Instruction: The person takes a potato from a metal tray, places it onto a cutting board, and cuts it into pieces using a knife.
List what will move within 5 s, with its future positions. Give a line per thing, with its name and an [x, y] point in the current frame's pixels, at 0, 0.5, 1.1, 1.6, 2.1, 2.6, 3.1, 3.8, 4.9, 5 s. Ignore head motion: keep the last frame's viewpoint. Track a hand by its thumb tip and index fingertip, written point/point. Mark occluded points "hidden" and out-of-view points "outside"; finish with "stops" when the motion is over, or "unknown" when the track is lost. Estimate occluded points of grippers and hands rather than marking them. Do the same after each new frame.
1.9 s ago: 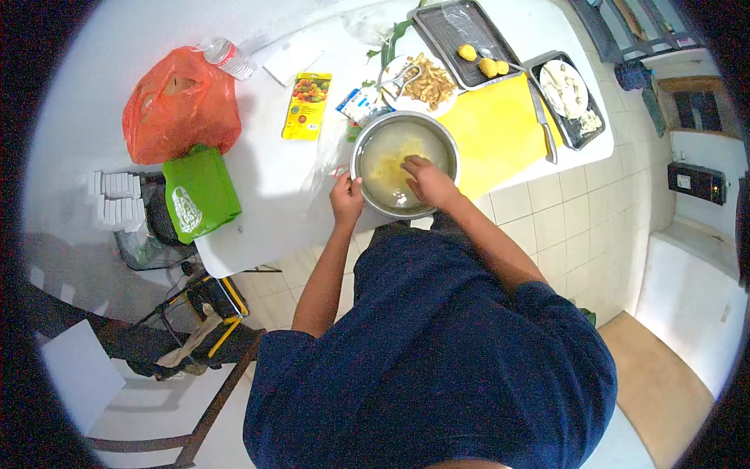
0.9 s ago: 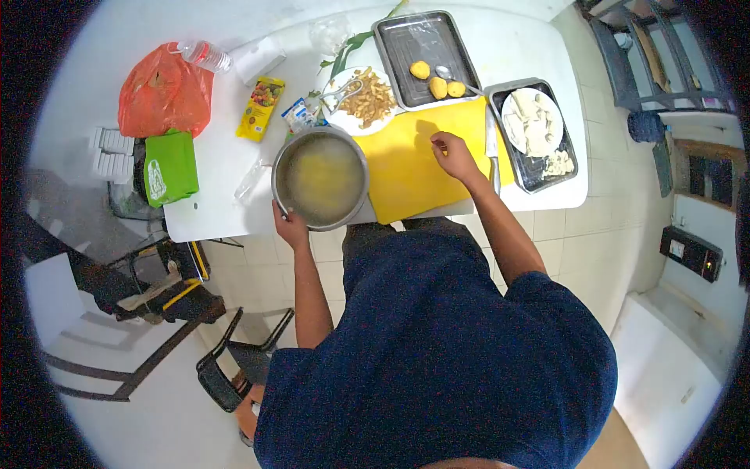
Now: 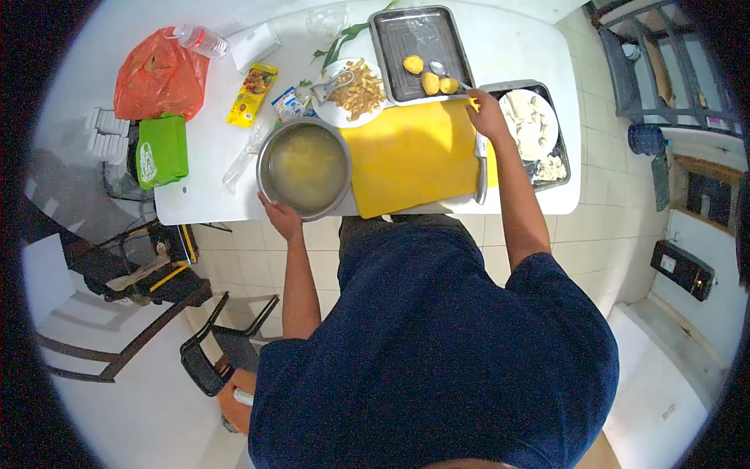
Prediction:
peeled potato: [430, 83] [430, 83] [430, 83] [430, 83] [430, 82] [418, 83] [421, 86] [407, 167] [409, 151] [408, 151]
kitchen knife: [482, 158] [482, 158] [482, 158] [482, 158] [482, 158] [482, 158] [482, 158] [482, 158] [469, 159] [459, 159]
left hand: [276, 202]/[258, 194] [275, 198]/[259, 192] [276, 200]/[259, 193] [274, 199]/[258, 192] [275, 200]/[259, 193] [275, 202]/[257, 193] [277, 199]/[257, 194] [416, 181]/[416, 155] [411, 154]/[405, 140] [410, 154]/[403, 141]
right hand: [469, 106]/[470, 93] [467, 149]/[468, 137] [460, 152]/[461, 142] [459, 149]/[460, 142] [432, 100]/[434, 78] [416, 90]/[416, 71] [422, 87]/[420, 77] [413, 155]/[410, 166] [470, 192]/[476, 184] [462, 191]/[469, 184]

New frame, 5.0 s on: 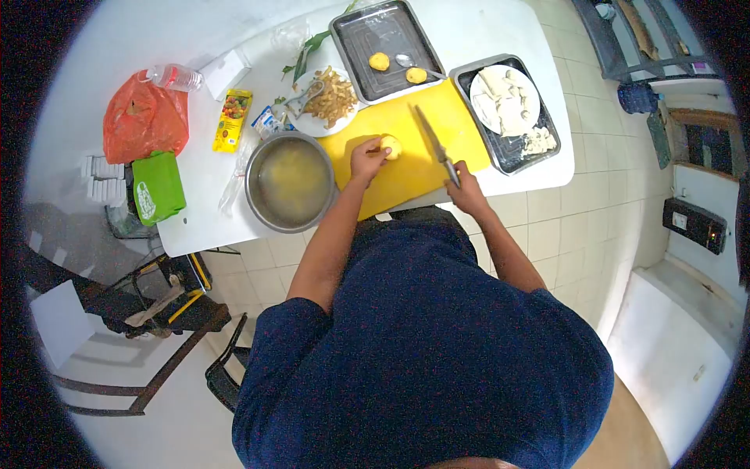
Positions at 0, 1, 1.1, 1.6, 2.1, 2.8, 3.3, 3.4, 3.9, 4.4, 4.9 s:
kitchen knife: [437, 147] [374, 148] [372, 149] [370, 146] [383, 149] [377, 134] [373, 137] [373, 137] [375, 136] stops
left hand: [390, 151]/[382, 139] [388, 149]/[382, 151] [388, 149]/[383, 151] [388, 149]/[382, 152] [377, 139]/[379, 138] stops
right hand: [447, 178]/[454, 170] [422, 178]/[431, 179] [422, 180]/[430, 182] [415, 177]/[426, 177] [418, 180]/[430, 178] [417, 179]/[427, 177] stops

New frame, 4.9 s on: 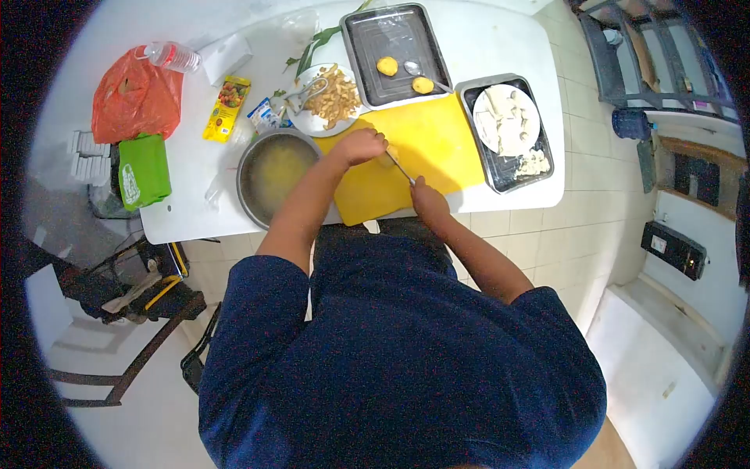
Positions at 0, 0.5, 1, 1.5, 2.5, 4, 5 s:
peeled potato: [388, 157] [388, 159] [387, 158] [382, 161] [379, 162] [376, 173] [375, 166]
kitchen knife: [401, 168] [398, 166] [400, 166] [403, 171] [424, 182] [432, 184] [418, 201]
left hand: [375, 147]/[376, 145] [372, 148]/[371, 147] [375, 142]/[378, 138] [392, 174]/[376, 157] [388, 168]/[372, 148] [376, 179]/[374, 169] [377, 170]/[374, 158]
right hand: [412, 189]/[420, 188] [407, 182]/[418, 181] [411, 181]/[420, 180] [418, 193]/[427, 190] [442, 205]/[448, 199] [443, 204]/[449, 202] [422, 226]/[432, 228]

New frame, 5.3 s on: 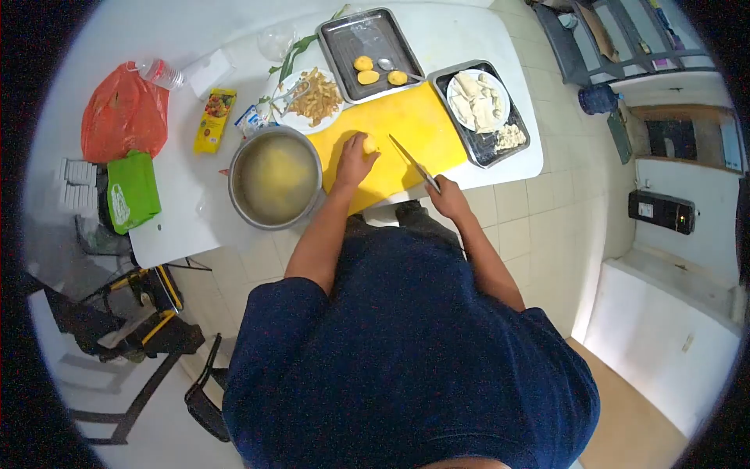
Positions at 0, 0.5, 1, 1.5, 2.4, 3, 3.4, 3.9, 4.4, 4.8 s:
kitchen knife: [417, 165] [412, 158] [391, 155] [386, 159] [385, 164] [384, 165] [384, 163] [400, 149] [414, 146] [395, 156]
left hand: [371, 151]/[365, 137] [373, 149]/[363, 141] [367, 150]/[358, 142] [363, 135]/[361, 136] [365, 142]/[365, 140] [363, 143]/[362, 141] [366, 139]/[366, 138] [360, 139]/[369, 126] [373, 153]/[367, 155] [374, 153]/[369, 156]
right hand: [427, 186]/[437, 189] [427, 177]/[433, 173] [404, 174]/[412, 171] [399, 180]/[406, 180] [397, 189]/[402, 189] [395, 184]/[398, 184] [390, 182]/[398, 182] [409, 173]/[417, 173] [423, 167]/[431, 169] [409, 175]/[418, 175]

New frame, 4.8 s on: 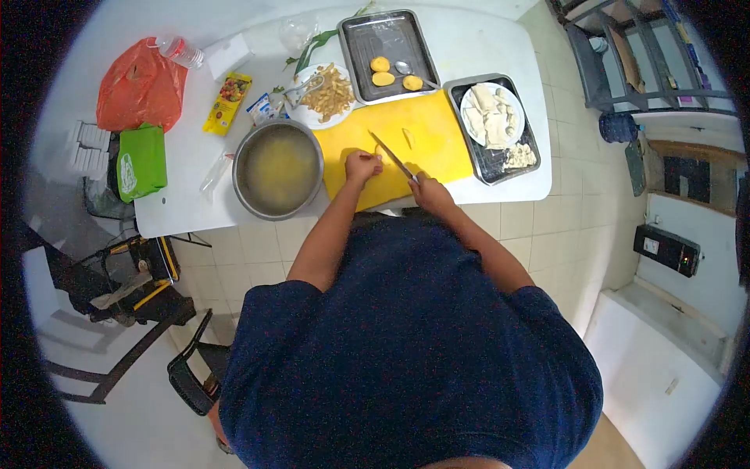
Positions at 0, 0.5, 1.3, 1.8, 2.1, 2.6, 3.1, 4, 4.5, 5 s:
kitchen knife: [398, 162] [398, 165] [396, 165] [397, 167] [395, 167] [397, 167] [395, 163] [418, 155] [403, 161] [388, 174]
left hand: [379, 156]/[374, 158] [370, 154]/[369, 145] [374, 146]/[373, 146] [374, 148]/[374, 147] [374, 147]/[373, 145] [376, 147]/[375, 146] [375, 141]/[374, 141] [380, 166]/[384, 156] [377, 160]/[371, 160] [366, 150]/[374, 139]
right hand: [410, 183]/[420, 185] [409, 187]/[417, 186] [409, 186]/[416, 187] [407, 187]/[414, 187] [405, 185]/[413, 186] [405, 185]/[414, 183] [405, 182]/[413, 178] [423, 175]/[429, 180] [411, 184]/[417, 185] [399, 193]/[407, 194]

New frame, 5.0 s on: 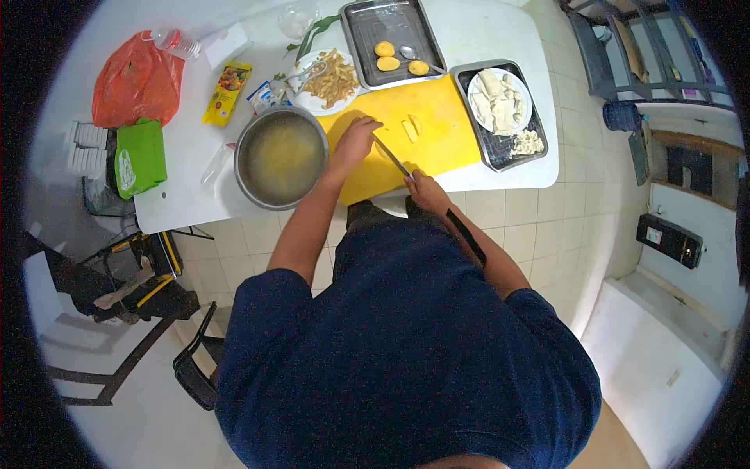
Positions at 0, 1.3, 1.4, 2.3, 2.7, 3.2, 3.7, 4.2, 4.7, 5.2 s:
peeled potato: [381, 149] [377, 134] [377, 132] [381, 129] [387, 118] [415, 124] [415, 124] [415, 124] [402, 125] [397, 129]
kitchen knife: [395, 161] [394, 160] [394, 160] [397, 160] [403, 152] [436, 135] [445, 146] [400, 169] [424, 146] [404, 151]
left hand: [372, 136]/[381, 125] [371, 136]/[371, 136] [371, 137]/[370, 137] [375, 134]/[374, 134] [376, 125]/[380, 127] [408, 107]/[411, 102] [409, 118]/[406, 118] [363, 115]/[359, 110] [377, 133]/[367, 137] [379, 145]/[376, 153]
right hand: [407, 180]/[414, 180] [408, 182]/[417, 183] [407, 181]/[416, 183] [406, 174]/[418, 180] [411, 169]/[422, 174] [443, 158]/[450, 166] [451, 168]/[456, 175] [417, 185]/[425, 186] [435, 168]/[443, 175] [417, 172]/[424, 176]

